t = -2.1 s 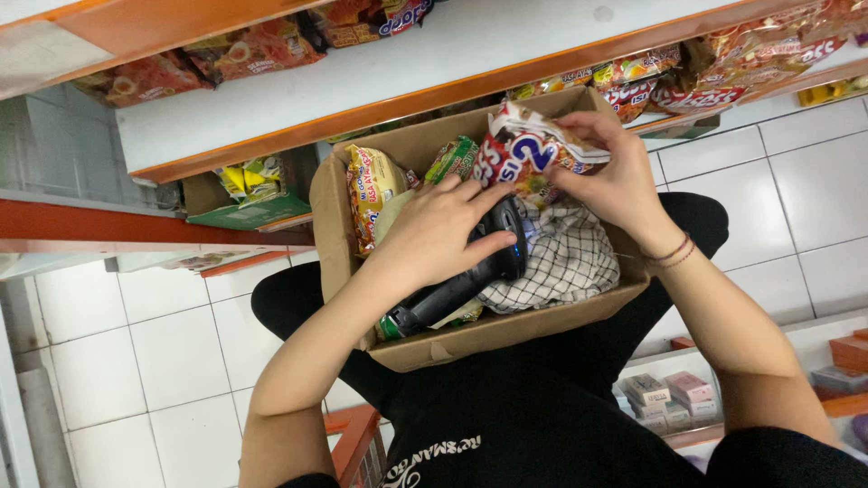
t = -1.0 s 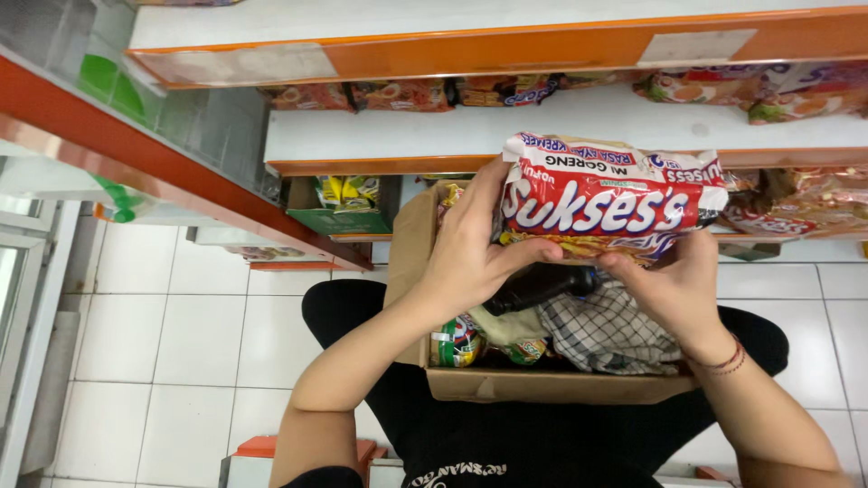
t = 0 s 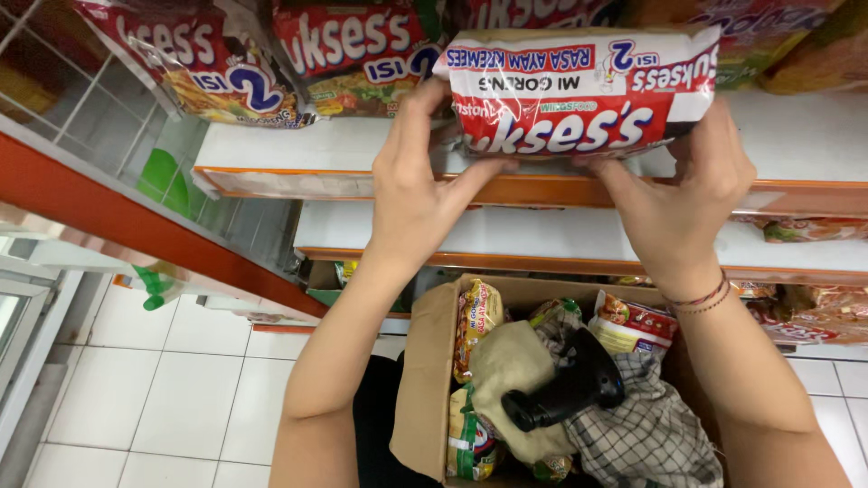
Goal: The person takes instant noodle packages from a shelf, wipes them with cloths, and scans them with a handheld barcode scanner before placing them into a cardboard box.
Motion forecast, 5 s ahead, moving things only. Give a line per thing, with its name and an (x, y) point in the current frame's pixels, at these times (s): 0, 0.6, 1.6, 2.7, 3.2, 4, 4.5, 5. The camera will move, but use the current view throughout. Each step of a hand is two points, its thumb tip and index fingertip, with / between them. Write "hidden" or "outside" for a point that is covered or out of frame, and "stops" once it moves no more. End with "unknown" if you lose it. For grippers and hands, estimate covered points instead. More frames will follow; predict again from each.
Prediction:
red and white Sukses's noodle pack: (580, 92) (559, 38) hidden hidden hidden hidden hidden hidden
red and gold Sukses's noodle pack: (476, 323) (476, 323) (476, 323) (516, 321) (555, 371) (635, 364) (666, 369) (668, 366)
left hand: (506, 159)/(448, 83) (507, 134)/(460, 49) (494, 303)/(492, 285) (468, 326)/(469, 327) (498, 318)/(496, 314) (562, 386)/(527, 333) (611, 421)/(594, 427) (621, 445)/(620, 423)
right hand: (591, 146)/(657, 108) (611, 123)/(681, 74) (629, 290)/(656, 282) (536, 349)/(553, 271) (579, 388)/(558, 335) (671, 386)/(633, 333) (689, 383)/(649, 333) (670, 369)/(680, 329)

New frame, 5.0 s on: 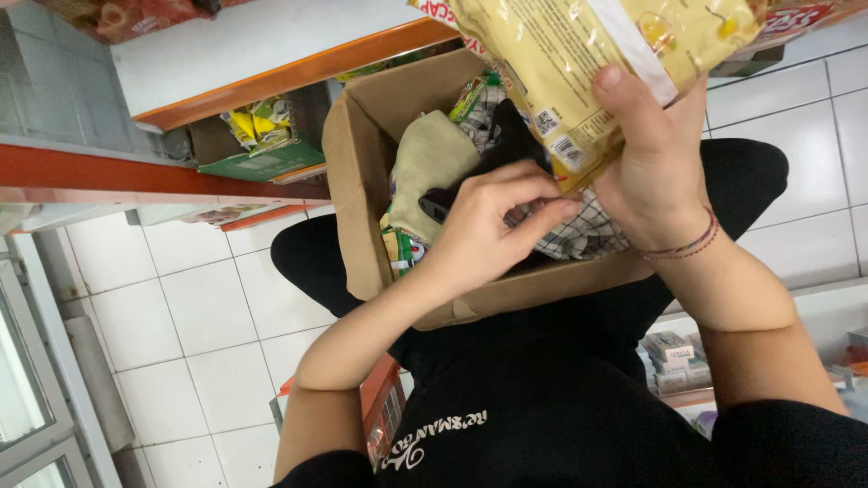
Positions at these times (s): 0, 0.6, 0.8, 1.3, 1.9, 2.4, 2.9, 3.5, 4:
red and gold Sukses's noodle pack: (604, 68) (685, 50) (675, 51) (649, 47) (687, 42) (522, 71) (357, 127) outside outside
black handheld barcode scanner: (499, 152) (514, 144) (552, 217) (568, 260) (501, 162) hidden hidden (490, 144) (490, 144)
left hand: (569, 208)/(566, 183) (484, 202)/(478, 124) (511, 282)/(523, 207) (544, 317)/(544, 239) (504, 219)/(471, 153) (538, 267)/(468, 156) (349, 256)/(238, 117) (237, 148)/(31, 38) (19, 27)/outside
right hand: (609, 75)/(622, 7) (689, 42)/outside (688, 52)/outside (669, 57)/outside (675, 62)/outside (562, 210)/(606, 81) (424, 196)/outside (325, 60)/outside outside

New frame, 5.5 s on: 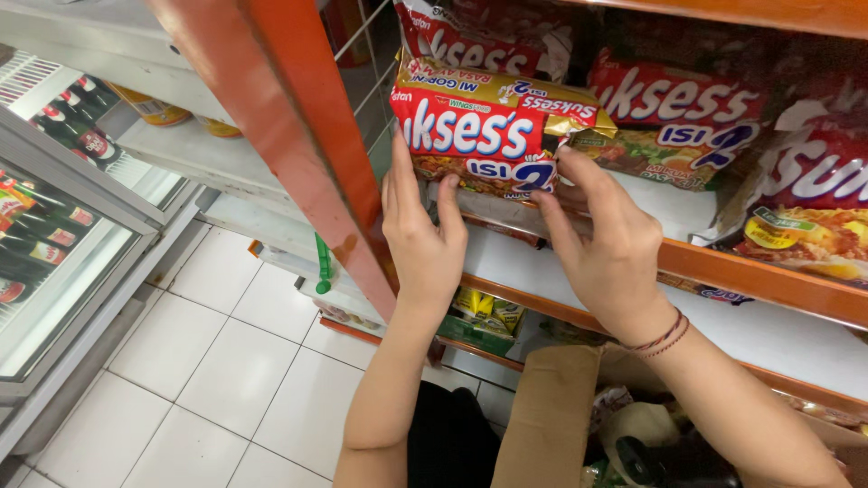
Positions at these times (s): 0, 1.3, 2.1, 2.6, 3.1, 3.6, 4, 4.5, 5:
black handheld barcode scanner: (665, 464) (665, 464) (710, 449) (740, 466) (782, 482) stops
olive green cloth: outside outside (676, 483) (686, 478) (648, 413) (649, 394) (713, 426) (684, 428) outside
left hand: (448, 179)/(391, 128) (663, 478)/(683, 432) outside/(684, 471) (673, 474)/(675, 456) (608, 373)/(648, 363) (667, 439)/(662, 388) outside/(743, 447) outside/(702, 429) outside
right hand: (543, 197)/(569, 153) (737, 470)/(741, 438) outside outside outside outside outside outside outside

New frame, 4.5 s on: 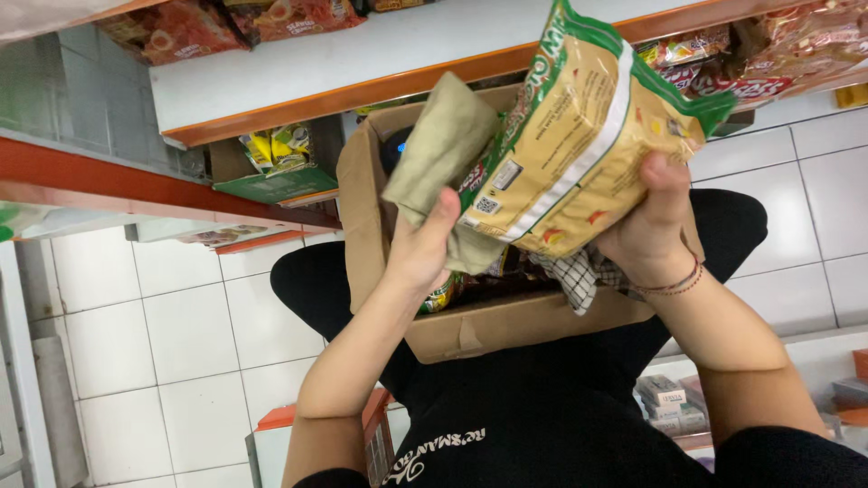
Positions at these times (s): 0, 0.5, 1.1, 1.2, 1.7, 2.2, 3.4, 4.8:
green Sukses's soto noodle pack: (580, 146) (581, 151) (543, 210) (543, 211) (556, 199) (547, 197) (660, 137) (636, 110)
olive green cloth: (441, 156) (532, 194) (480, 155) (483, 159) (493, 160) (484, 164) (530, 276) (593, 176)
left hand: (455, 199)/(451, 145) (556, 227)/(532, 146) (497, 193)/(457, 121) (503, 198)/(462, 124) (512, 198)/(475, 122) (529, 198)/(526, 120) (532, 256)/(522, 225) (589, 198)/(598, 146)
right hand: (652, 159)/(599, 106) (605, 159)/(573, 138) (572, 176)/(563, 143) (578, 167)/(572, 149) (621, 142)/(555, 163) (660, 141)/(577, 114) (755, 171)/(613, 82) (735, 124)/(653, 108)

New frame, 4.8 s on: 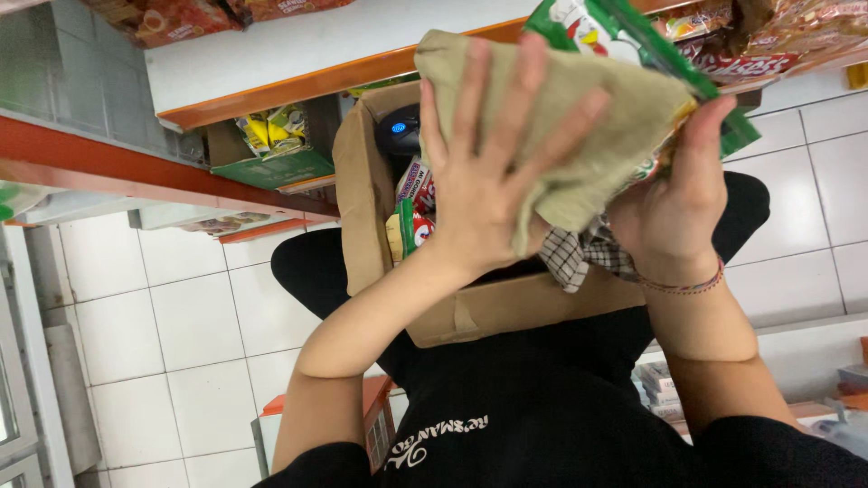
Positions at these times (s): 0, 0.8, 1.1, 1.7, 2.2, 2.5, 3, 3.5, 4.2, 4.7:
green Sukses's soto noodle pack: (624, 75) (711, 126) (717, 134) (714, 123) (639, 132) (648, 137) (635, 126) (683, 103) (597, 125) (676, 100)
olive green cloth: (563, 129) (455, 182) (432, 179) stops
checkered cloth: (580, 252) (580, 252) (580, 252) (598, 118) (586, 136) (572, 110) (576, 101) (456, 133) (465, 182) (573, 193)
left hand: (582, 175)/(590, 119) (444, 235)/(460, 168) (513, 265)/(546, 165) (587, 185)/(617, 170) (614, 181)/(631, 134) (620, 196)/(642, 138) (596, 182)/(619, 156) (513, 215)/(526, 199) (530, 266)/(449, 129) (580, 259)/(582, 265)
right hand: (733, 97)/(649, 82) (835, 96)/(764, 61) (835, 111)/(773, 71) (835, 146)/(767, 94) (731, 148)/(652, 107) (719, 151)/(619, 99) (740, 126)/(647, 86) outside/(801, 55) (667, 146)/(674, 59) (826, 125)/(697, 49)

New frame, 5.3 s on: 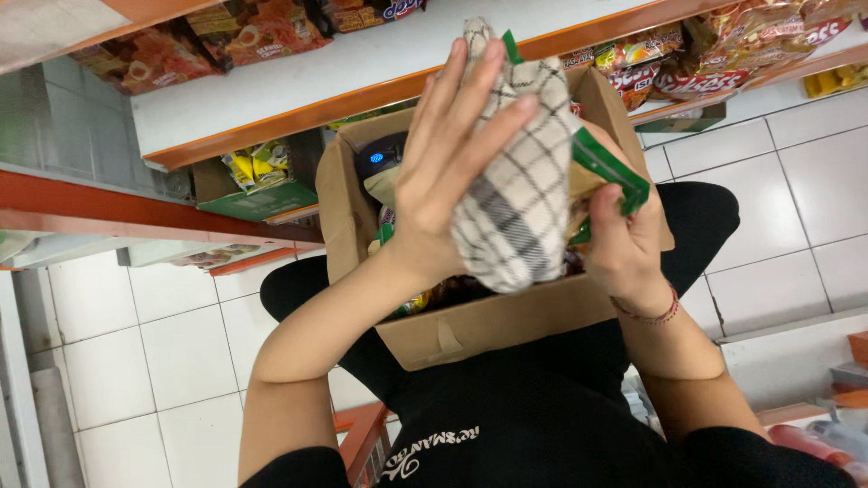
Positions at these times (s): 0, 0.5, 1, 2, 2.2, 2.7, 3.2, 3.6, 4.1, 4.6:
green Sukses's soto noodle pack: (580, 160) (589, 153) (604, 98) (611, 161) (596, 164) (568, 173) (584, 169) (584, 177) (551, 150) (577, 112)
black handheld barcode scanner: (381, 156) (381, 156) (381, 156) (381, 156) (381, 156) (370, 152) (305, 125) (272, 116) (389, 129) (461, 117)
checkered cloth: (513, 169) (532, 184) (555, 186) (474, 233) stops
left hand: (544, 183)/(530, 131) (579, 202)/(577, 154) (590, 223)/(617, 188) (375, 176)/(384, 134) (373, 180)/(382, 129) (377, 166)/(389, 137) (376, 177)/(361, 110) (260, 123)/(349, 62) (462, 194)/(421, 100) (497, 211)/(447, 99)
right hand: (606, 194)/(582, 137) (621, 173)/(578, 116) (695, 143)/(625, 110) (713, 108)/(647, 96) (685, 151)/(630, 116) (637, 169)/(599, 140) (615, 139)/(550, 119) (619, 116)/(534, 103) (652, 137)/(537, 122) (564, 173)/(592, 117)

